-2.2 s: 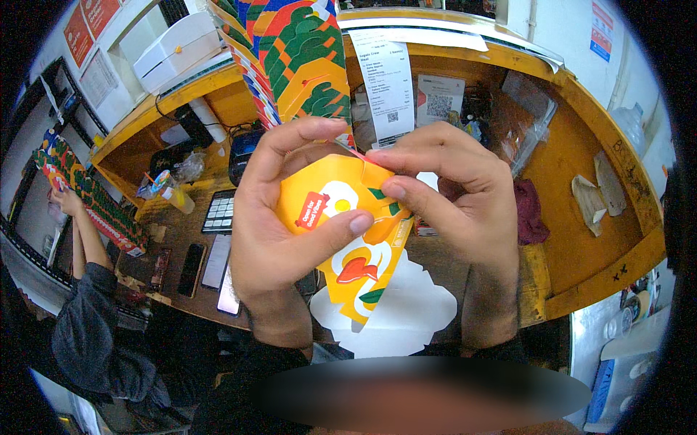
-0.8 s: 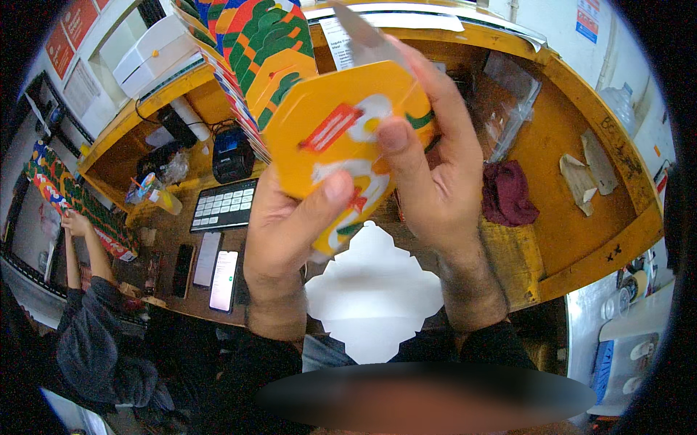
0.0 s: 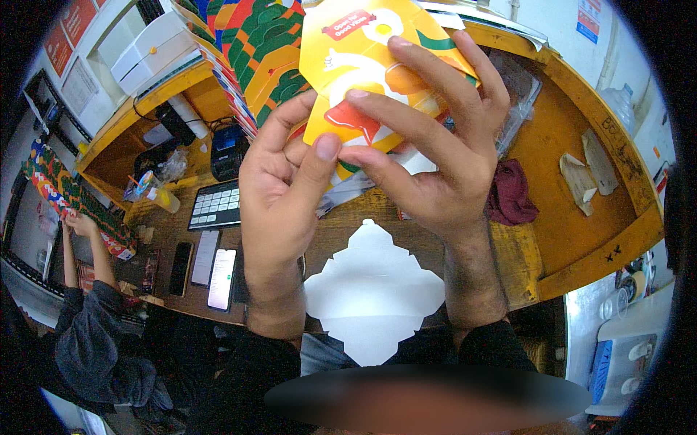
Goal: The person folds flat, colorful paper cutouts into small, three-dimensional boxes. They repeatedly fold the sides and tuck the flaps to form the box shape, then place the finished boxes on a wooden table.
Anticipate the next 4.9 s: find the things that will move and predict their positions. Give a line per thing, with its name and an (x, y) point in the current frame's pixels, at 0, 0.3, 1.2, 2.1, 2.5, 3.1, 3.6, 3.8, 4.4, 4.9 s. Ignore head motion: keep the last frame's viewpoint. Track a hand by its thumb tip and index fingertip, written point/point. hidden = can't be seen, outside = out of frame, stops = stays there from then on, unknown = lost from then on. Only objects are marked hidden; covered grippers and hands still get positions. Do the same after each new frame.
colorful printed paper box: (372, 82) (366, 80) (323, 108) (318, 119) (318, 116) (313, 111) (309, 109) (292, 100) (287, 110) (342, 155)
left hand: (335, 145)/(322, 93) (339, 201)/(312, 91) (329, 165)/(324, 149) (325, 140)/(320, 110) (323, 144)/(310, 104) (328, 152)/(310, 105) (367, 168)/(328, 111) (360, 162)/(315, 111) (342, 181)/(299, 119) (370, 243)/(350, 156)
right hand: (366, 143)/(374, 89) (374, 157)/(378, 96) (368, 185)/(366, 142) (378, 170)/(394, 166) (388, 174)/(401, 168) (378, 161)/(406, 104) (359, 138)/(420, 70) (349, 139)/(362, 124) (335, 182)/(353, 155) (392, 296)/(457, 25)

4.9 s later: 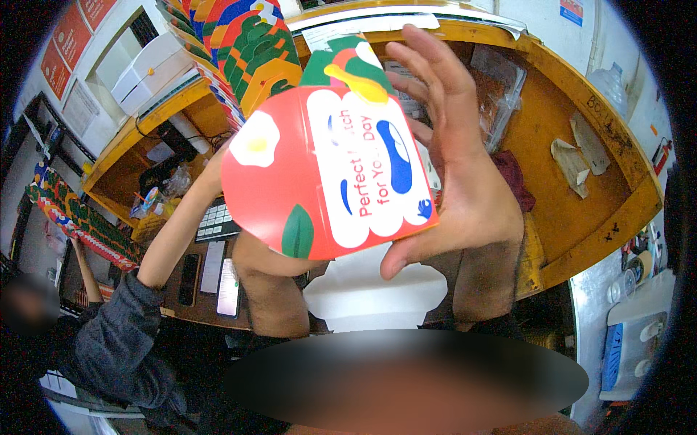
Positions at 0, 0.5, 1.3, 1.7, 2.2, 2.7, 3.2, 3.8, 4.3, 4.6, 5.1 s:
colorful printed paper box: (327, 158) (339, 179) (330, 158) (298, 107) (300, 117) (287, 126) (291, 133) (296, 138) (286, 129) (277, 117) (289, 115)
left hand: (359, 237)/(336, 159) (243, 201)/(274, 133) (316, 212)/(326, 157) (321, 199)/(333, 184) (333, 187)/(328, 153) (298, 193)/(312, 175) (299, 196)/(311, 173) (292, 187)/(317, 159) (294, 175)/(294, 159) (304, 170)/(304, 160) (243, 180)/(216, 109)
right hand: (381, 284)/(411, 28) (394, 306)/(342, 194) (335, 202)/(312, 100) (352, 203)/(329, 152) (351, 191)/(345, 170) (359, 191)/(352, 166) (356, 191)/(343, 157) (360, 183)/(348, 158) (358, 169)/(350, 145) (347, 178)/(336, 150) (351, 172)/(358, 149)

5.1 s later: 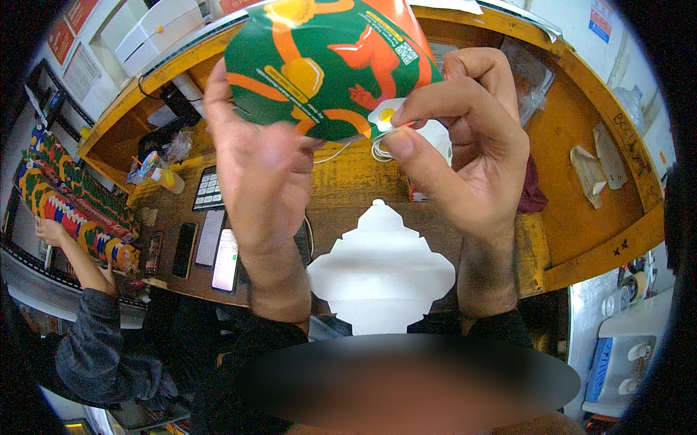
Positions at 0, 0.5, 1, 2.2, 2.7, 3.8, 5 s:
colorful printed paper box: (332, 71) (330, 84) (353, 82) (347, 97) (332, 96) (359, 116) (359, 169)
left hand: (273, 138)/(237, 59) (334, 111)/(324, 67) (354, 107)/(345, 66) (342, 136)/(326, 78) (374, 132)/(351, 79) (385, 194)/(383, 124) (355, 179)/(367, 116)
right hand: (394, 146)/(404, 121) (402, 141)/(404, 127) (414, 124)/(425, 119) (439, 124)/(438, 72) (413, 96)/(417, 68) (424, 124)/(414, 72) (382, 132)/(360, 97)

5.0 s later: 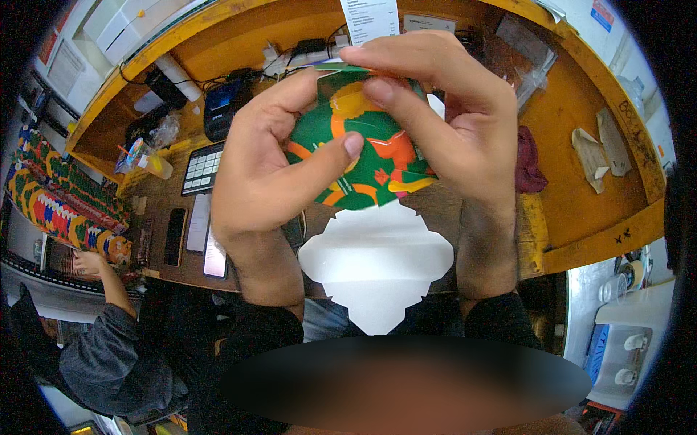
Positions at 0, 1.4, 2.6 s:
colorful printed paper box: (357, 136) (353, 137) (352, 108)
left hand: (353, 147)/(366, 79) (345, 114)/(306, 50) (377, 93)/(320, 19)
right hand: (382, 96)/(359, 57) (410, 102)/(387, 80) (383, 43)/(403, 1)

